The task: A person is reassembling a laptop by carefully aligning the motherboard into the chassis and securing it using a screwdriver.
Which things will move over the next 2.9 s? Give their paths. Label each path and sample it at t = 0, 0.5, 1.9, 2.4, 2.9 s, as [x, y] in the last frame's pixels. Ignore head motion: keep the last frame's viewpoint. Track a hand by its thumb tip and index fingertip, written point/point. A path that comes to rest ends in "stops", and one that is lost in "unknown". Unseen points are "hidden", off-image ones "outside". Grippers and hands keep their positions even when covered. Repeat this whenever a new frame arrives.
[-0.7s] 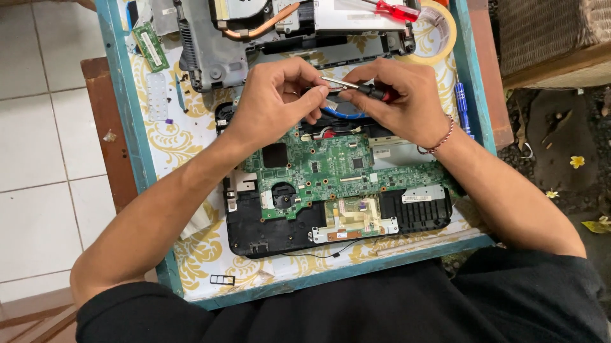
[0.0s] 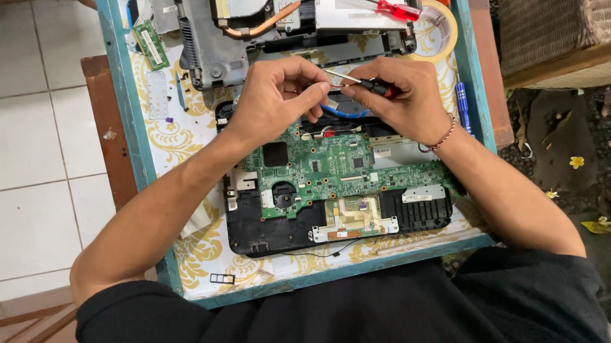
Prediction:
red and black screwdriver: [368, 85] [365, 87] [371, 82] [390, 66] [401, 42]
small black connector with wires: hidden hidden [325, 88] [363, 83] [371, 55]
left hand: [329, 86]/[330, 90] [335, 95]/[332, 99] [329, 97]/[331, 81] [330, 104]/[332, 95] [350, 101]/[347, 103]
right hand: [342, 91]/[349, 81] [341, 94]/[352, 83] [349, 88]/[361, 78] [380, 69]/[386, 73] [390, 42]/[403, 47]

